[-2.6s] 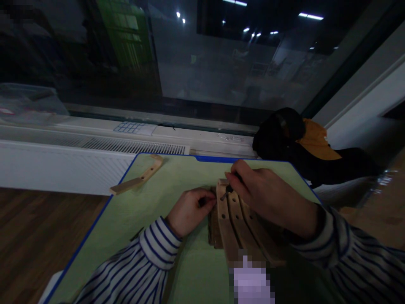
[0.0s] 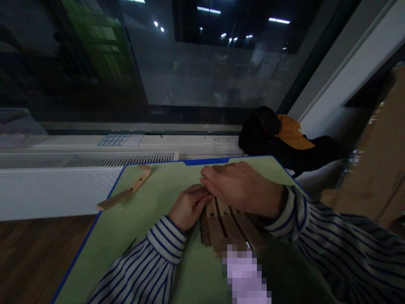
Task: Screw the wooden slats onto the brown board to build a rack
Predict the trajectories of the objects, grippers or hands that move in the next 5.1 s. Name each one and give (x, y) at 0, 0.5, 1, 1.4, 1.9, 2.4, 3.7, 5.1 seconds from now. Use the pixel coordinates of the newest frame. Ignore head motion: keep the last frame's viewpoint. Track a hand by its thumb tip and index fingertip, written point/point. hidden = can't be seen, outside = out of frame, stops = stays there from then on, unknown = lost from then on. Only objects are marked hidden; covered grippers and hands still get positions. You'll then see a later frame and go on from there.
brown board with attached wooden slats: (228, 223) (228, 222) (228, 222) (228, 222) (230, 221) (227, 221) (227, 223) (234, 210)
black-handled screwdriver: hidden hidden hidden hidden hidden (209, 177) (211, 179) (270, 209)
left hand: (212, 196)/(217, 199) (211, 195)/(213, 200) (212, 195)/(213, 198) (211, 197)/(213, 200) (213, 196)/(214, 196) (211, 196)/(213, 199) (210, 196)/(217, 200) (219, 250)/(207, 214)
right hand: (205, 181)/(206, 178) (204, 179)/(205, 177) (200, 180)/(206, 177) (203, 182)/(209, 181) (207, 180)/(210, 180) (205, 180)/(212, 180) (206, 178)/(215, 179) (263, 208)/(258, 200)

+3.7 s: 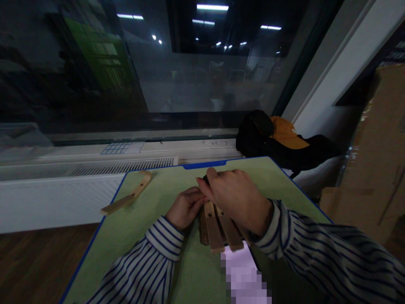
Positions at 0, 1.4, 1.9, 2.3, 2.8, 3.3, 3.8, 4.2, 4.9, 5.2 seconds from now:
brown board with attached wooden slats: (224, 223) (232, 211) (234, 211) (235, 210) (233, 207) (232, 208) (235, 208) (231, 211) (231, 208) (231, 198)
black-handled screwdriver: (206, 181) (272, 209) (275, 201) (243, 180) hidden hidden hidden hidden hidden hidden
left hand: (208, 198)/(214, 201) (218, 250)/(205, 215) (221, 250)/(208, 215) (226, 252)/(216, 218) (235, 254)/(239, 240) (237, 245)/(241, 235) (238, 263)/(237, 225) (200, 241)/(197, 216) (205, 232)/(203, 211) (206, 208)/(206, 197)
right hand: (201, 180)/(211, 181) (258, 207)/(254, 200) (261, 203)/(258, 193) (231, 188)/(226, 177) (229, 185)/(226, 182) (231, 186)/(229, 187) (233, 187)/(230, 174) (245, 193)/(240, 185) (244, 191)/(242, 184) (251, 190)/(250, 183)

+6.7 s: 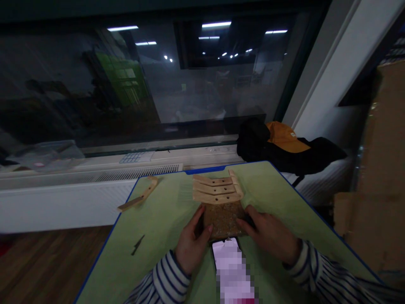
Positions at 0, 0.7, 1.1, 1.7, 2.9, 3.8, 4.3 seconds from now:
single curved wooden slat: (142, 197) (142, 197) (142, 197) (142, 197) hidden (199, 191) (219, 203)
black-handled screwdriver: (249, 221) (267, 232) (267, 236) stops
left hand: (212, 225)/(205, 206) (212, 229)/(205, 210) (212, 230)/(205, 211) (195, 227)/(195, 238) unknown
right hand: (240, 222)/(242, 217) (254, 210)/(254, 204) (253, 211)/(254, 204) (253, 207)/(250, 210) unknown

